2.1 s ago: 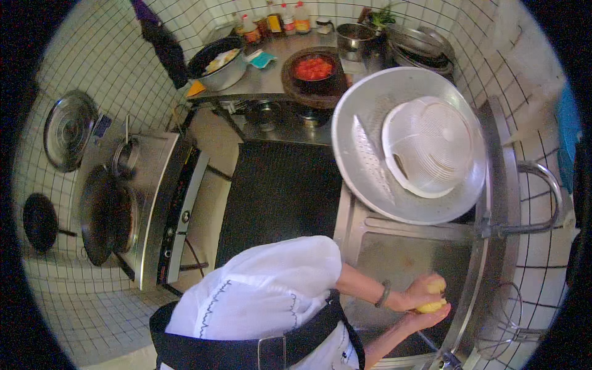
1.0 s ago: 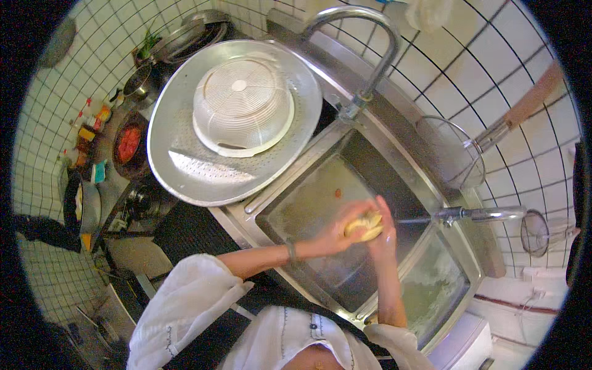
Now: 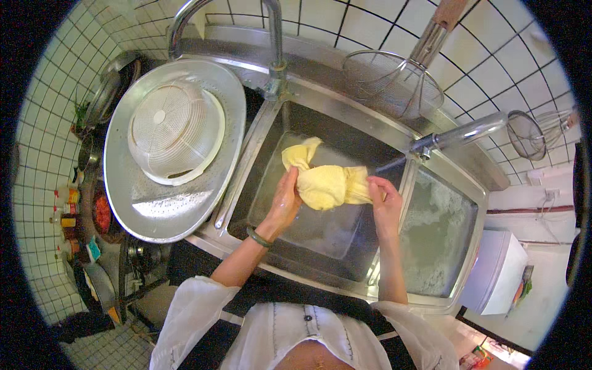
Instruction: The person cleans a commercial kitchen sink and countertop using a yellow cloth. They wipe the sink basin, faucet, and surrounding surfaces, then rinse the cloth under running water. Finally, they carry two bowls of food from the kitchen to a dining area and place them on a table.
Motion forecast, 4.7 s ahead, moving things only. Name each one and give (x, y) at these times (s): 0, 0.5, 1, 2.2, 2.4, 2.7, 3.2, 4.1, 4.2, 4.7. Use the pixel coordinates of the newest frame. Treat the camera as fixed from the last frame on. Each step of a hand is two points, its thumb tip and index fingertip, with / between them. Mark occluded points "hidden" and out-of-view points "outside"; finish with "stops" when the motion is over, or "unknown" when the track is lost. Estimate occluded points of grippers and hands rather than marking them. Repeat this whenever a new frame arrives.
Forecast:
yellow cloth: (326, 181) (396, 154) (325, 95) (232, 208) (209, 233) (231, 238) (362, 285) (192, 263) (194, 263) (194, 258)
large perforated metal tray: (175, 151) (175, 151) (175, 151) (176, 154) (173, 154) (173, 158) (169, 153) (155, 149) stops
left hand: (299, 171)/(310, 166) (323, 194)/(323, 177) (247, 113)/(246, 104) (149, 242)/(158, 232) (150, 240)/(158, 229) (147, 239)/(157, 230) (147, 232)/(159, 224) (153, 267)/(160, 256) (133, 257)/(140, 248) (82, 221)/(87, 216)
right hand: (370, 183)/(367, 178) (406, 153)/(409, 151) (300, 93)/(304, 84) (234, 208)/(233, 196) (217, 238)/(208, 226) (231, 262)/(218, 253) (360, 298)/(363, 289) (218, 269)/(209, 240) (221, 273)/(216, 242) (169, 166)/(179, 162)

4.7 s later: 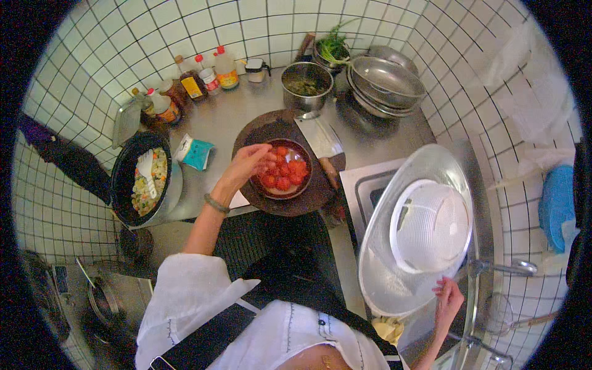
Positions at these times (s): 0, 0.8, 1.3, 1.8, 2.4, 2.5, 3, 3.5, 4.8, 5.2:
steel pot of cooked greens: (306, 86) (302, 82) (219, 93) (196, 114) (193, 105) stops
steel mesh strainer with handles: (387, 82) (387, 82) (387, 82) (387, 82) (367, 97) (334, 105) (286, 116) (271, 103) (302, 72) (363, 73)
wide steel bowl: (392, 55) (392, 55) (392, 55) (392, 55) (392, 55) (392, 55) (393, 62) (423, 42) (303, 63) (303, 63)
steel pot with black handles: hidden hidden hidden hidden hidden (382, 77) (382, 77) (382, 77) (388, 87) (419, 49)
left hand: (265, 147)/(271, 148) (297, 89)/(298, 93) (209, 117)/(214, 114) (197, 143)/(194, 136) (271, 90)/(286, 94) (285, 101)/(292, 104) (244, 123)/(239, 124) (219, 117)/(221, 122) (251, 76)/(252, 79) (331, 69)/(334, 76)
right hand: (448, 284)/(443, 279) (377, 189)/(374, 181) (339, 145)/(331, 135) (399, 109)/(400, 122) (402, 120)/(399, 125) (384, 129)/(383, 131) (404, 76)/(408, 59) (443, 65)/(451, 61) (404, 105)/(404, 110) (445, 69)/(442, 71)

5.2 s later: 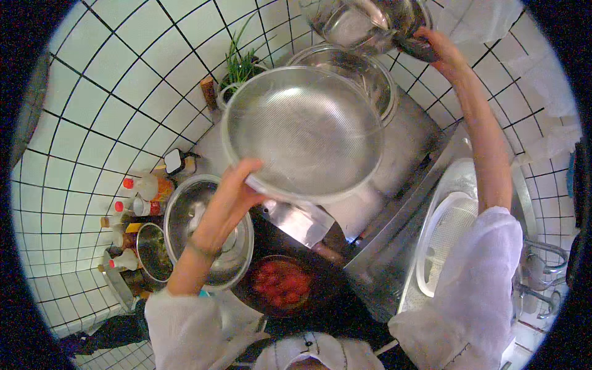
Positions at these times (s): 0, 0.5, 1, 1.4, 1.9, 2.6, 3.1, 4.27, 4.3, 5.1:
white plastic colander: (444, 240) (444, 240) (444, 240) (444, 240) (444, 240) (444, 240) (479, 240) (327, 51) stops
green plastic colander: hidden hidden hidden hidden hidden hidden hidden (455, 242) (455, 242) (508, 80)
steel mesh strainer with handles: (302, 134) (331, 104) stops
steel pot with black handles: (363, 18) (347, 41) (343, 70) (339, 62) (329, 97) stops
stack of steel basins: (352, 79) (352, 79) (339, 113) (340, 94) (325, 101) stops
left hand: (253, 166)/(264, 160) (315, 86)/(317, 96) (305, 116)/(313, 121) (300, 90)/(303, 87) (210, 207)/(219, 198) (375, 254)/(382, 245) (433, 250)/(437, 242) (292, 155)/(297, 149) (294, 148)/(299, 141) (373, 218)/(378, 212)
right hand: (412, 30)/(408, 34) (384, 57)/(381, 63) (381, 78)/(380, 85) (376, 63)/(389, 63) (484, 172)/(477, 178) (467, 272)/(453, 275) (510, 262)/(503, 248) (504, 211)/(505, 204) (505, 229)/(505, 225) (534, 137)/(543, 118)

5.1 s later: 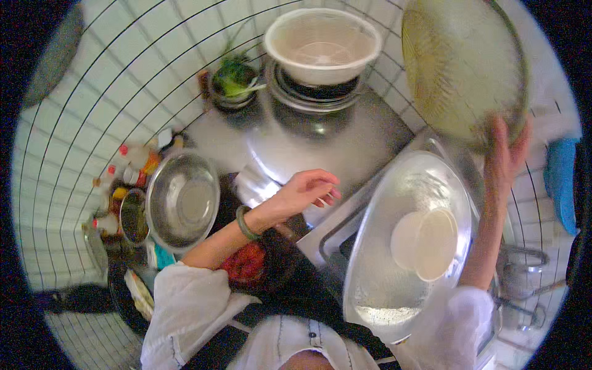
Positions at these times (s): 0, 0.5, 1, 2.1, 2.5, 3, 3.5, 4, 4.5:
yellow cloth: hidden hidden hidden (446, 323) (467, 257) (420, 331) (414, 327) (463, 339) (479, 255)
large perforated metal tray: (407, 245) (407, 245) (407, 245) (402, 248) (400, 246) (400, 242) (395, 227) (400, 253) (390, 262)
green plastic colander: (464, 69) (326, 38) (320, 42) stops
cream plastic tub: (425, 243) (425, 243) (428, 237) (382, 258) stops
left hand: (332, 185)/(340, 184) (206, 221)/(209, 213) (210, 227)/(212, 219) (339, 256)/(337, 237) (341, 250)/(339, 231) (346, 246)/(345, 234) (334, 240)/(331, 228) (334, 277)/(330, 273) (329, 319)/(318, 302)
right hand: (495, 123)/(507, 108) (341, 63)/(331, 44) (460, 223)/(467, 212) (439, 323)/(452, 312) (459, 251)/(465, 242) (411, 331)/(421, 322) (395, 336)/(405, 332) (454, 337)/(462, 330) (464, 259)/(472, 248)

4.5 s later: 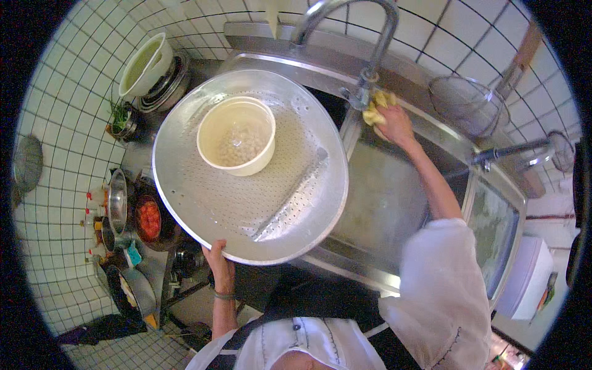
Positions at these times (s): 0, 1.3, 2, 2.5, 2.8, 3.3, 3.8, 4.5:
yellow cloth: (377, 107) (341, 92) (364, 186) (371, 195) (280, 217) (155, 200) (257, 269) (333, 265)
large perforated metal tray: (250, 166) (231, 186) (246, 181) (258, 173) (244, 180) (239, 181) stops
left hand: (222, 242)/(213, 231) (217, 280)/(204, 269) (219, 262)/(207, 245) (233, 249)/(226, 243) (231, 253)/(227, 238) (181, 278)/(184, 270) (212, 281)/(215, 274) (334, 265)/(333, 244)
right hand: (378, 126)/(378, 109) (332, 106)/(329, 97) (346, 191)/(349, 181) (352, 180)/(359, 176) (279, 228)/(282, 200) (162, 207)/(151, 198) (267, 281)/(256, 266) (379, 234)/(374, 220)

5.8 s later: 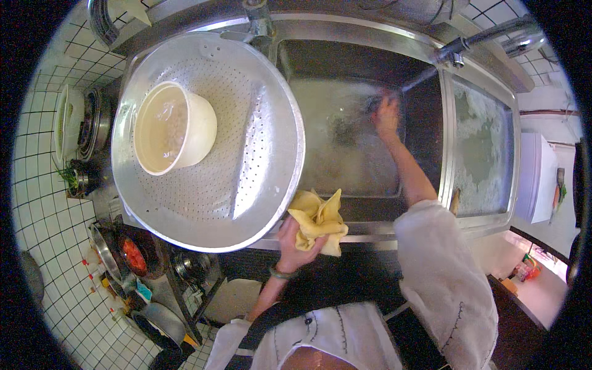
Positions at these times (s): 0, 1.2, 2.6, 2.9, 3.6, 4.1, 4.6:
yellow cloth: (317, 220) (318, 222) (321, 222) (320, 222) (296, 211) (256, 190) (282, 182)
round metal drain cover: (377, 104) (365, 115) stops
metal drain basket: hidden (348, 132) (346, 135) (350, 134) (480, 185) (540, 237) (528, 219)
left hand: (325, 233)/(310, 213) (326, 237)/(310, 218) (327, 235)/(313, 215) (327, 236)/(313, 216) (297, 223)/(277, 202) (253, 190)/(237, 180) (279, 180)/(264, 171)
right hand: (373, 105)/(382, 102) (382, 100)/(384, 89) (346, 152)/(344, 142) (354, 154)/(350, 148) (416, 170)/(411, 162) (524, 243)/(526, 240) (523, 224)/(522, 221)

